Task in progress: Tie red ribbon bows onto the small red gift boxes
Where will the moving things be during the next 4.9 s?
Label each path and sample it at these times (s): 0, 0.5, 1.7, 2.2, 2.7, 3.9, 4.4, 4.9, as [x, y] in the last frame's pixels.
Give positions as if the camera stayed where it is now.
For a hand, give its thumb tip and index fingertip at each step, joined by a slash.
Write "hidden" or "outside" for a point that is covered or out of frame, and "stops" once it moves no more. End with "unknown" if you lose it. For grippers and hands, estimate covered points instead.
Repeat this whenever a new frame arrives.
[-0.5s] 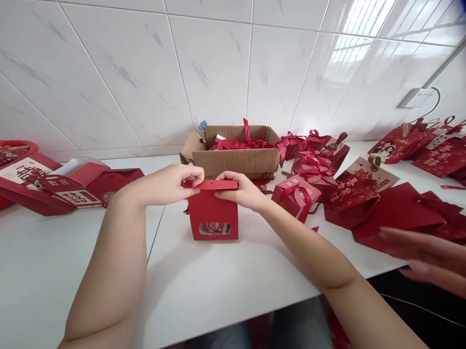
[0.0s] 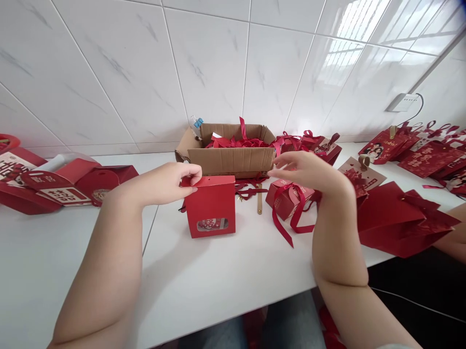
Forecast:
red gift box with oval window: [211, 207] [208, 206] hidden hidden [172, 227] hidden [163, 242] [178, 237]
small red printed gift box with ribbon: [288, 199] [289, 198] [279, 188] stops
right hand: [268, 176]/[271, 171] [280, 195]/[278, 172] [258, 167]/[256, 162] [241, 190]/[231, 182] [234, 173]/[232, 178] [246, 204]/[245, 207] [248, 198]/[242, 199] [240, 195]/[240, 195]

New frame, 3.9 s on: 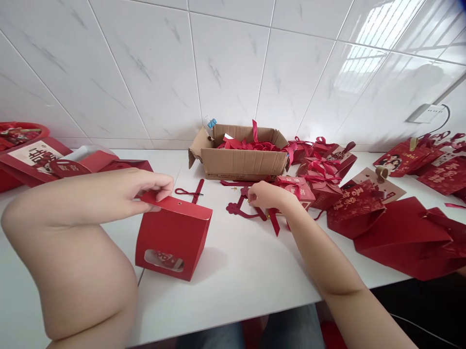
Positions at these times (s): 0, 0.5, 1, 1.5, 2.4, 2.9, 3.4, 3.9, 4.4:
red gift box with oval window: hidden [175, 236] [189, 233] [191, 231] [214, 205] [213, 206] [211, 212] stops
red strap handle with flower end: hidden hidden hidden hidden hidden [252, 167] [255, 170] [247, 175] [247, 178]
right hand: [255, 206]/[254, 210] [257, 200]/[250, 201] [249, 197]/[249, 197] [250, 189]/[251, 190] [249, 196]/[246, 197] [252, 171]/[253, 172] [256, 170]/[261, 172] [244, 180]/[250, 180] [255, 168]/[261, 169]

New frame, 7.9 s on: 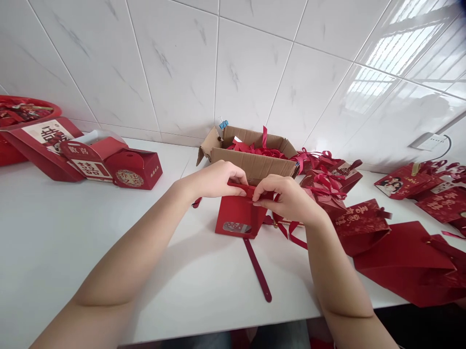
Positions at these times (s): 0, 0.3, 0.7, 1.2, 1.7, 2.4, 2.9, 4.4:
red gift box with oval window: [241, 211] [242, 212] [244, 211] [243, 211] [240, 212] [240, 211] [242, 203] [255, 169]
red strap handle with flower end: [254, 201] [259, 205] [286, 216] [263, 207] [250, 202] [248, 200] [245, 196] [240, 183]
left hand: [246, 192]/[247, 194] [244, 193]/[243, 195] [246, 194]/[253, 193] [246, 196]/[248, 195] [244, 195]/[244, 198] [242, 199]/[242, 196] [247, 195]/[238, 177] [242, 147]/[227, 173]
right hand: [259, 201]/[254, 203] [267, 203]/[263, 204] [292, 224]/[263, 212] [271, 208]/[270, 203] [253, 199]/[252, 197] [253, 192]/[249, 186] [248, 183]/[253, 187] [262, 179]/[251, 185]

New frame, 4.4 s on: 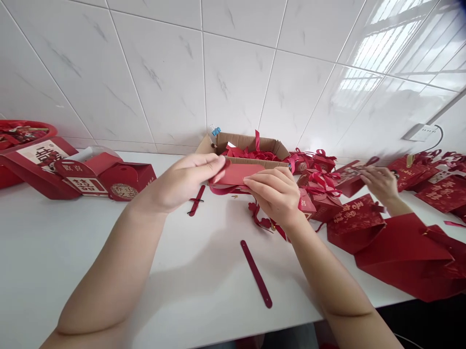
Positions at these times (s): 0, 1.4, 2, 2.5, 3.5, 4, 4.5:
red gift box with oval window: [237, 176] [235, 200] [235, 207] [235, 202] [235, 213] [234, 210] [240, 205]
red strap handle with flower end: [229, 190] [239, 185] [239, 186] [241, 183] [237, 186] [237, 180] [239, 180]
right hand: [251, 184]/[241, 190] [241, 190]/[238, 182] [239, 191]/[242, 189] [244, 186]/[247, 187] [237, 189]/[240, 189] [236, 189]/[234, 187] [242, 185]/[241, 182]

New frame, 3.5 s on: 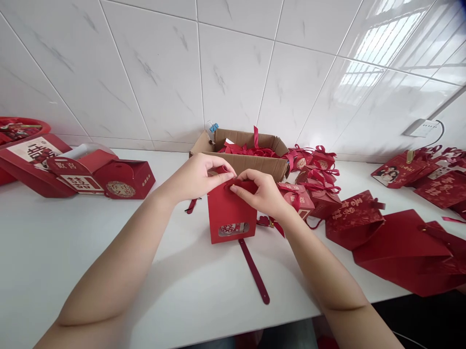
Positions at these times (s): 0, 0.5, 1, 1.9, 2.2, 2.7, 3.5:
red gift box with oval window: [232, 210] [230, 207] [238, 202] [240, 215] [280, 229] [335, 215] [328, 204]
red strap handle with flower end: [234, 183] [233, 177] [237, 177] [242, 181] [279, 191] [345, 179] hidden
dark red strap handle with flower end: [264, 221] [264, 221] [264, 221] [264, 221] [264, 221] [265, 222] [243, 197]
left hand: [236, 176]/[237, 178] [244, 176]/[238, 164] [232, 184]/[235, 173] [240, 186]/[234, 188] [248, 187]/[241, 186] [270, 226]/[267, 210] [241, 198]/[239, 194]
right hand: [234, 186]/[236, 186] [233, 186]/[231, 184] [239, 182]/[238, 179] [245, 199]/[244, 196] [285, 210]/[291, 208] [343, 193]/[345, 192] [305, 174]/[316, 154]

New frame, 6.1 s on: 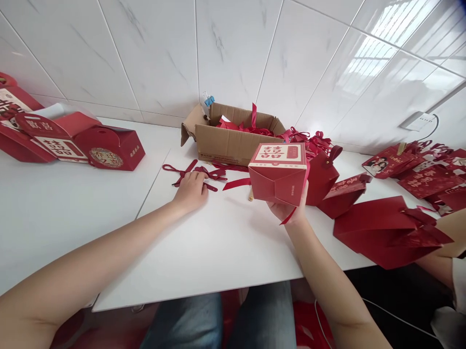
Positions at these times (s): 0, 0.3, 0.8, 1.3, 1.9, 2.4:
small red printed gift box with ribbon: hidden [277, 172] [261, 186] [229, 202] [239, 205] [240, 211]
left hand: [205, 187]/[208, 180] [205, 187]/[208, 181] [205, 188]/[208, 181] [208, 177]/[218, 179] [235, 193]/[232, 197] [235, 200]/[232, 205]

